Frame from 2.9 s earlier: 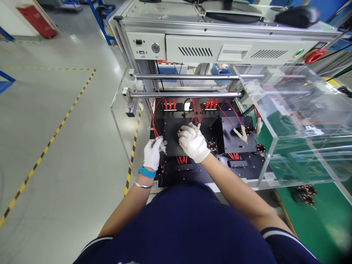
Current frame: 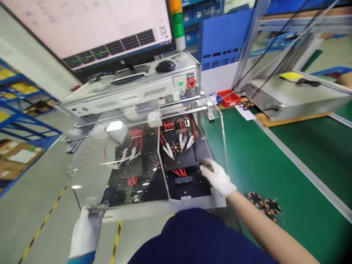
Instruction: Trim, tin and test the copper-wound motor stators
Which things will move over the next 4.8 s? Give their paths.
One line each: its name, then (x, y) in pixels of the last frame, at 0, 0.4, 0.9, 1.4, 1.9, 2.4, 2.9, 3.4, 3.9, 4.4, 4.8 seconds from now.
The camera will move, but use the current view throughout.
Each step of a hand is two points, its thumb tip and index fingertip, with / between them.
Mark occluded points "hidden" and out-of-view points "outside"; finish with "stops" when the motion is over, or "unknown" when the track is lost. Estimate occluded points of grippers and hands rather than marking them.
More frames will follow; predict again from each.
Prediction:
clear acrylic sliding safety cover: (145, 151) (120, 156) (84, 163) stops
white test clip with red leads: (169, 151) (169, 151) (169, 151) (159, 150) (157, 167) stops
white test clip with red leads: (182, 142) (182, 142) (182, 142) (189, 137) (195, 136) (196, 138) (196, 137) (185, 135) (180, 139) (177, 141) (176, 142)
white test clip with red leads: (190, 142) (189, 142) (188, 138) (194, 135) (199, 137) (199, 140) (199, 139) (195, 137) (192, 141) (191, 145) (191, 146)
copper-wound motor stator: (176, 147) (176, 147) (176, 147) (176, 147) (180, 160) (240, 198) hidden hidden hidden hidden hidden
copper-wound motor stator: (204, 162) (204, 162) (204, 162) (204, 162) (204, 162) (204, 162) (209, 165) (177, 146) stops
right hand: (202, 166)/(202, 159) (189, 134)/(190, 135) (178, 132)/(185, 129) (181, 133)/(188, 130) (187, 132)/(191, 126) (188, 130)/(192, 129) (189, 136)/(191, 129) (181, 128)/(186, 130) (179, 129)/(182, 132) (177, 132)/(180, 134) (176, 133)/(180, 135)

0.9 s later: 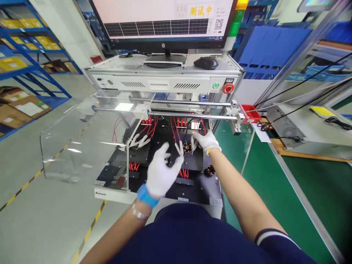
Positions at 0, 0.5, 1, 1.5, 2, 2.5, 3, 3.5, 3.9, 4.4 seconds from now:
white test clip with red leads: (179, 149) (169, 145) (161, 161) stops
white test clip with red leads: (194, 144) (204, 141) (212, 142) (213, 145) (213, 144) (204, 139) (199, 141) (196, 143) stops
white test clip with red leads: (202, 142) (211, 142) (214, 144) (213, 148) (213, 147) (211, 143) (208, 147) (205, 150) stops
copper-wound motor stator: (187, 147) (187, 147) (190, 162) (239, 218) hidden hidden hidden hidden hidden hidden
copper-wound motor stator: (210, 171) (210, 171) (210, 171) (210, 171) (214, 175) (188, 146) (189, 147) stops
left hand: (177, 158)/(163, 145) (180, 142)/(174, 139) (192, 160)/(193, 155) (244, 219)/(239, 212) (220, 180)/(215, 177) (190, 151)/(188, 148) (189, 153)/(192, 153) (190, 153)/(190, 155) (190, 152)/(190, 154) (194, 153)/(195, 154)
right hand: (194, 133)/(200, 132) (198, 135)/(205, 134) (204, 136)/(209, 131) (205, 134)/(209, 134) (205, 141)/(208, 134) (199, 130)/(204, 134) (197, 131)/(200, 135) (194, 133)/(197, 136) (193, 134)/(196, 137) (208, 134)/(208, 140)

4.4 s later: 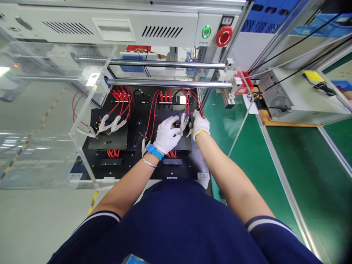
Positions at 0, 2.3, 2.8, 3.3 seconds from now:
white test clip with red leads: (145, 147) (144, 140) (147, 143) (154, 139)
copper-wound motor stator: (175, 127) (168, 129) (172, 131) (169, 131)
left hand: (180, 133)/(181, 133) (151, 141)/(147, 142) (151, 144)/(144, 140) (155, 128)/(153, 132)
right hand: (196, 110)/(196, 116) (167, 137)/(166, 140) stops

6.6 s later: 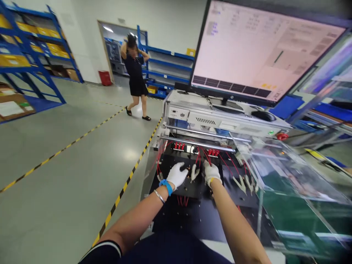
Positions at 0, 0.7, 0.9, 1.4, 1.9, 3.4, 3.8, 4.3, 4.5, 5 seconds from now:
white test clip with red leads: (194, 173) (205, 170) (205, 170) (205, 167) (206, 165) (202, 168) (202, 169) (200, 170) stops
white test clip with red leads: (205, 170) (211, 176) (211, 175) hidden hidden hidden hidden hidden hidden (205, 170)
copper-wound motor stator: (183, 170) (171, 191) (162, 204) hidden hidden hidden hidden hidden hidden hidden
copper-wound motor stator: hidden (214, 190) (214, 190) (212, 187) (211, 184) (193, 176) stops
left hand: (187, 169)/(184, 164) (170, 189)/(170, 187) (160, 201)/(160, 200) unknown
right hand: (202, 161)/(202, 165) (203, 162)/(206, 165) (202, 161)/(204, 164) (202, 160)/(203, 163) (203, 158)/(204, 160) (201, 160)/(202, 163) (202, 160)/(202, 162) (199, 162)/(200, 164) (199, 161)/(201, 164) (209, 157)/(208, 159)

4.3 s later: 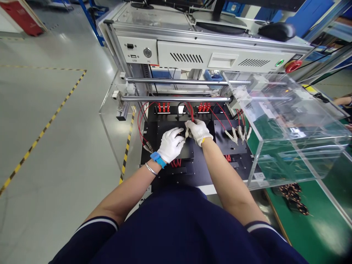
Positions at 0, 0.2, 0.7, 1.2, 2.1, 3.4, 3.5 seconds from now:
white test clip with red leads: (148, 147) (148, 147) (148, 147) (148, 147) (149, 146) (160, 139) (160, 140)
copper-wound motor stator: (179, 136) (179, 135) (180, 136) (180, 137) (176, 136) (171, 140) (171, 141)
left hand: (184, 141)/(185, 141) (184, 141)/(185, 141) (184, 142)/(184, 143) (184, 141)/(184, 142) (158, 144)/(152, 136) (160, 130)/(157, 131) (161, 130)/(157, 131)
right hand: (185, 122)/(187, 125) (185, 121)/(187, 125) (197, 113)/(196, 117) (197, 118)/(194, 120) (201, 127)/(208, 121) (168, 145)/(167, 146) (168, 145)/(167, 146)

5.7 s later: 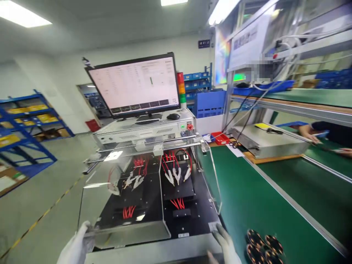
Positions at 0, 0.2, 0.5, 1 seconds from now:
right hand: (205, 240)/(204, 222) (195, 198)/(197, 188) (187, 168)/(188, 174) (188, 162)/(190, 160)

